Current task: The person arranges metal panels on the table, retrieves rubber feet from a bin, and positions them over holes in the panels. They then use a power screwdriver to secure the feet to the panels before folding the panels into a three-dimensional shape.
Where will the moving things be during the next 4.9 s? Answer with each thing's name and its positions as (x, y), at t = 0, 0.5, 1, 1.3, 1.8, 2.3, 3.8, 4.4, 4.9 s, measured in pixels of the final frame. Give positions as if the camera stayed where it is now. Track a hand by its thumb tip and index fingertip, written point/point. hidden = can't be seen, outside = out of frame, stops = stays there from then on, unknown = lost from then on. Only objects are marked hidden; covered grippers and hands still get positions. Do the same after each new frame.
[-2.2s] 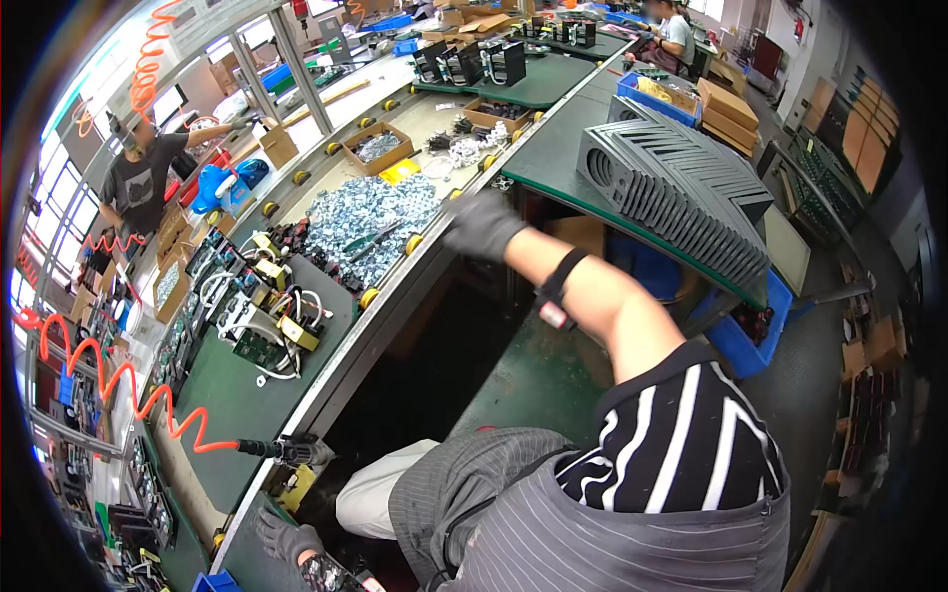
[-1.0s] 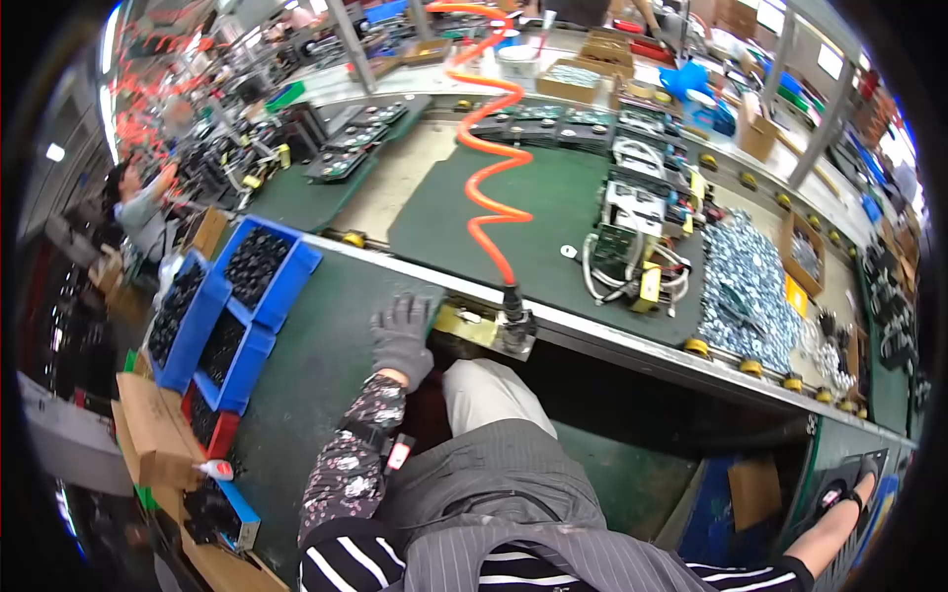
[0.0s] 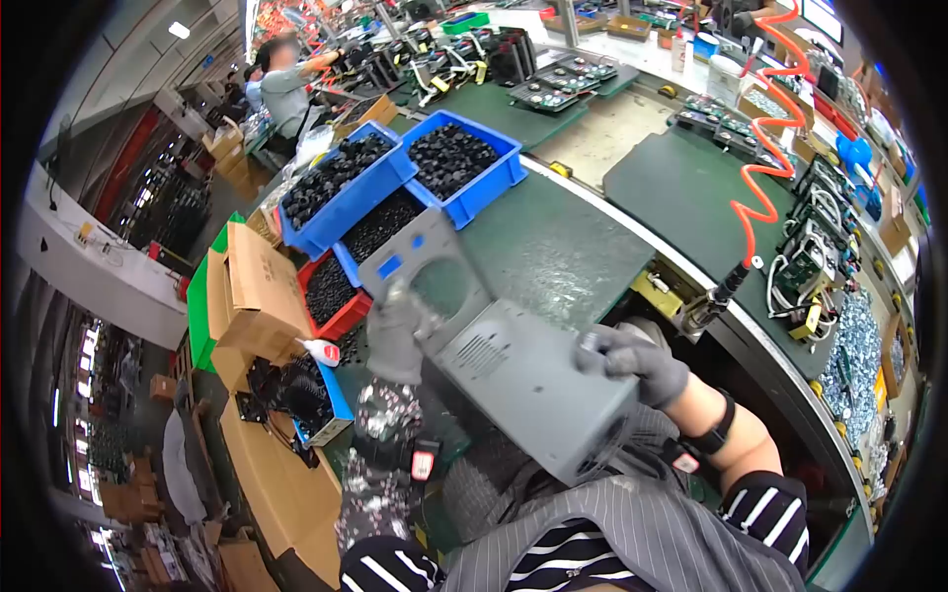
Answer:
gray vented metal panel: (430, 281) (460, 338) (481, 375) (473, 360) (433, 383) (420, 411) (426, 405) stops
gray vented metal panel: hidden (325, 325) (440, 398) (482, 367) stops
gray vented metal panel: (530, 385) (544, 329) (545, 305) (529, 309) (557, 280) (568, 272) (557, 260) (546, 263) (546, 263)
left hand: (395, 282)/(406, 298) (239, 321)/(226, 314) (517, 456)/(529, 437) (538, 428)/(546, 402) (424, 438)/(420, 400) (475, 463)/(457, 430) (471, 464)/(443, 421) (444, 427)/(424, 397) (430, 417)/(410, 394)
right hand: (614, 367)/(585, 359) (628, 329)/(608, 282) (606, 331)/(606, 299) (589, 355)/(577, 308) (614, 292)/(601, 258) (623, 314)/(596, 276) (577, 271)/(587, 238) (449, 188)/(475, 160) (436, 200)/(455, 160)

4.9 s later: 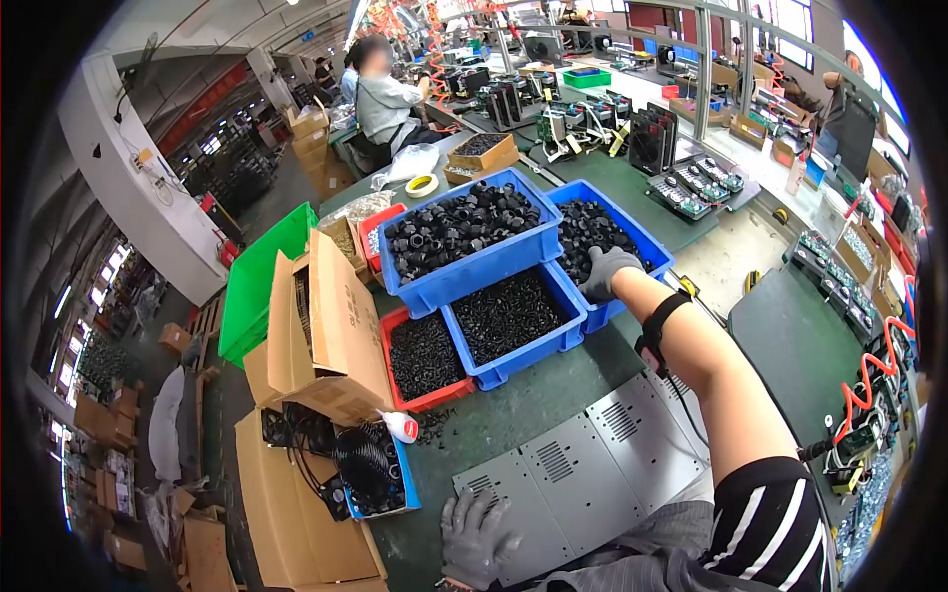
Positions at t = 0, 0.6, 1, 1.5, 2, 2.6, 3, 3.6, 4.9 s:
handful of black rubber feet: hidden hidden hidden hidden (578, 258) (614, 253) (581, 453) (602, 463) (580, 463)
left hand: (526, 536)/(508, 507) (522, 534)/(505, 506) (521, 533)/(505, 506) (521, 532)/(504, 504) (519, 533)/(503, 505) (518, 531)/(505, 503) (520, 532)/(505, 500) (599, 496)/(592, 438) (424, 349)/(415, 347)
right hand: (578, 295)/(601, 251) (590, 300)/(586, 265) (598, 288)/(582, 267) (595, 260)/(594, 254) (573, 257)/(573, 251) (605, 250)/(605, 245) (587, 471)/(583, 465) (638, 474)/(641, 408) (758, 497)/(758, 504)

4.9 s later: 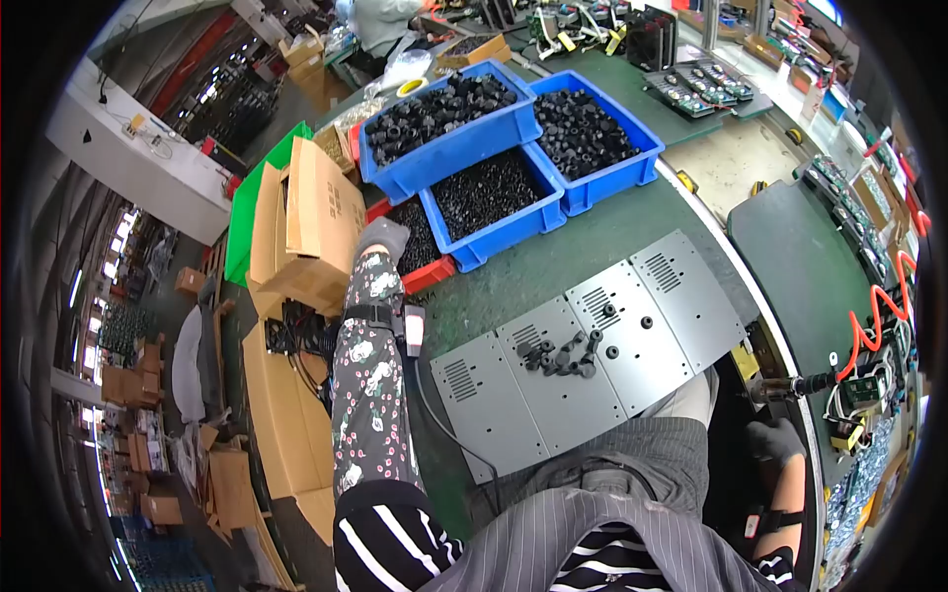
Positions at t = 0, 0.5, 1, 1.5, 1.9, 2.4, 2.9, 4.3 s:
pneumatic screwdriver: (782, 388) (791, 408) (789, 402) (821, 457) (592, 441) (531, 431) (530, 449) (592, 325)
handful of black screws: hidden (377, 222) (380, 220) (416, 342) (488, 432) (486, 441) (497, 441) hidden
left hand: (403, 235)/(397, 235) (363, 212)/(366, 210) (367, 210)/(372, 204) (411, 318)/(430, 301) (483, 405)/(502, 391) (482, 410)/(499, 400) (487, 407)/(515, 411) (480, 375)/(472, 368)
right hand: (753, 426)/(754, 434) (767, 415)/(779, 383) (763, 400)/(774, 379) (856, 449)/(872, 345) (612, 422)/(623, 361) (557, 420)/(555, 357) (547, 443)/(562, 388) (642, 274)/(628, 241)

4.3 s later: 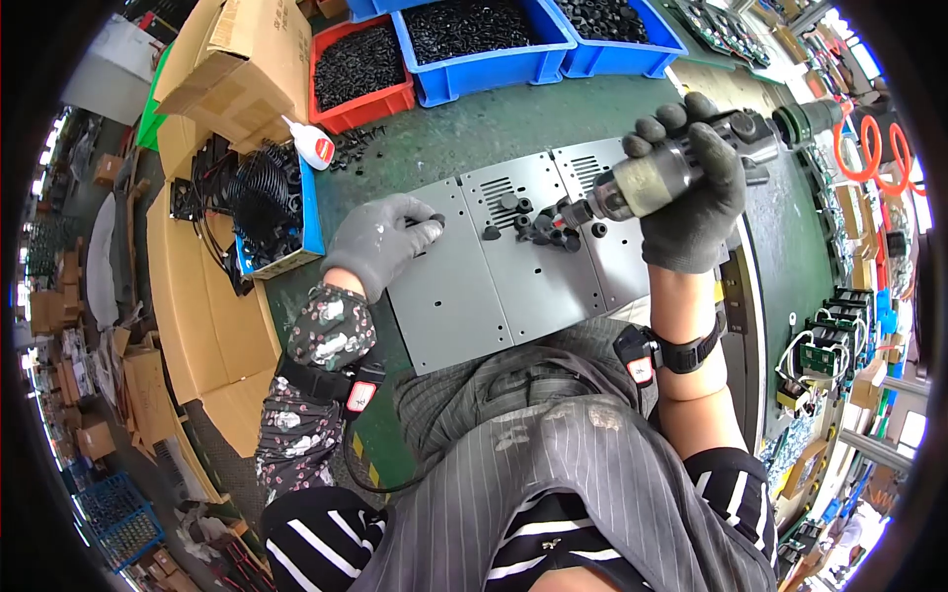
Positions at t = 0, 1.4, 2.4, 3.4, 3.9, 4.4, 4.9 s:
pneumatic screwdriver: (684, 163) (585, 74) (686, 231) (584, 119) (348, 108) (315, 112) (565, 118)
handful of black screws: hidden (392, 213) (473, 291) hidden hidden hidden (385, 282)
black rubber foot: (437, 221) (451, 196) stops
black rubber foot: hidden hidden hidden (416, 274) (368, 234) (372, 230) (376, 224)
left hand: (435, 232)/(422, 223) (396, 176)/(407, 166) (464, 223)/(485, 274) (425, 289)/(411, 264) (383, 228)/(366, 218) (385, 225)/(366, 220) (382, 246)/(400, 230)
right hand: (708, 139)/(692, 100) (510, 89)/(528, 27) (674, 236)/(689, 166) (563, 101)/(562, 62) (308, 141)/(320, 106) (279, 169)/(282, 122) (521, 141)/(523, 63)

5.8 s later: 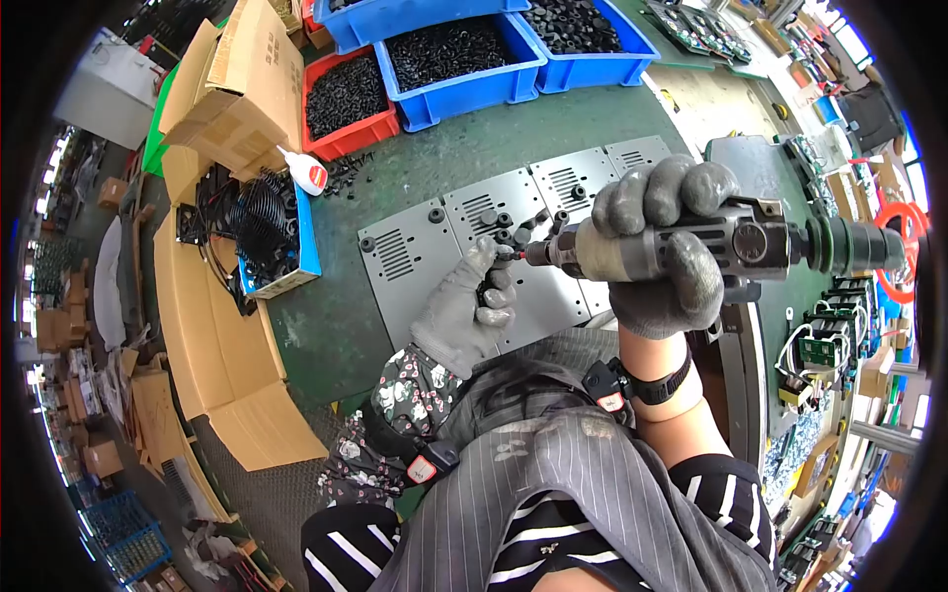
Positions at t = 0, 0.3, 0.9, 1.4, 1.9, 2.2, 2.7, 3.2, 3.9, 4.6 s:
pneumatic screwdriver: (704, 247) (713, 249) (689, 163) (580, 82) (453, 84) (435, 87) (672, 173) (715, 200) (690, 195) (706, 163)
handful of black screws: (484, 293) (497, 287) hidden hidden hidden hidden (454, 267) (475, 282) hidden hidden
left hand: (474, 237)/(497, 258) (489, 232)/(511, 252) (481, 204)/(470, 196) (443, 205)/(437, 189) (461, 209)/(445, 206) (461, 210)/(442, 201) (459, 235)/(477, 226) (481, 257)/(497, 236) (489, 252)/(504, 243) (501, 221)/(506, 205)
right hand: (683, 251)/(699, 197) (686, 249)/(703, 200) (681, 150)/(681, 120) (536, 77)/(543, 56) (401, 124)/(414, 92) (393, 128)/(400, 94) (632, 180)/(650, 126) (693, 198)/(704, 148) (668, 195)/(671, 149) (709, 145)/(700, 125)

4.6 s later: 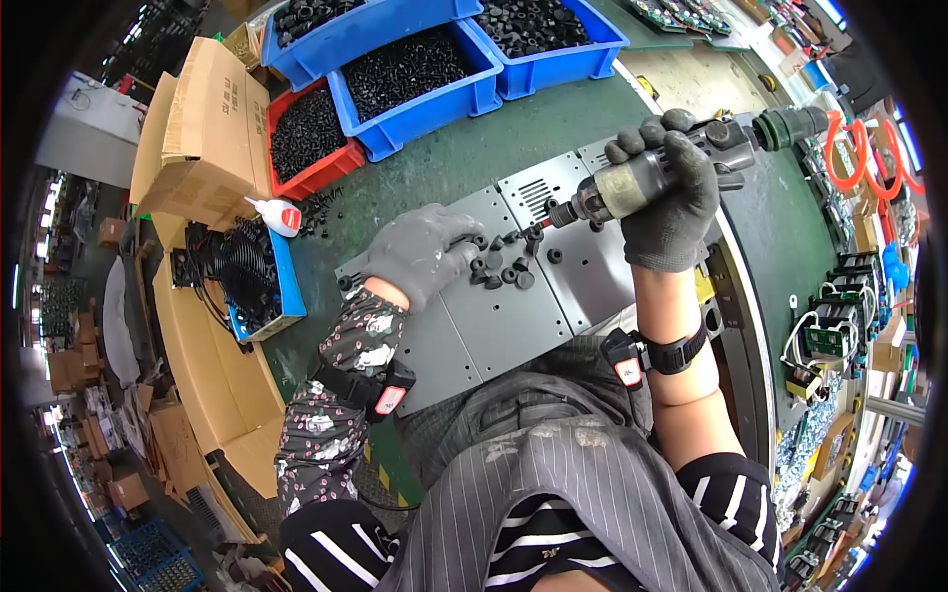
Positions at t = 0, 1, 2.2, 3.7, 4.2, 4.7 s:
pneumatic screwdriver: (678, 166) (503, 74) (726, 272) (736, 217) (700, 125) (534, 60)
black rubber foot: (480, 241) (485, 207) (492, 214) hidden hidden hidden
left hand: (469, 248)/(474, 230) (491, 211)/(479, 202) (474, 281)/(502, 274) (531, 230)/(536, 222) (506, 198)/(504, 185) (515, 197)/(500, 194)
right hand: (680, 146)/(669, 122) (449, 125)/(465, 98) (721, 272)/(736, 198) (758, 208)/(753, 174) (675, 108)/(682, 91) (483, 112)/(496, 85)

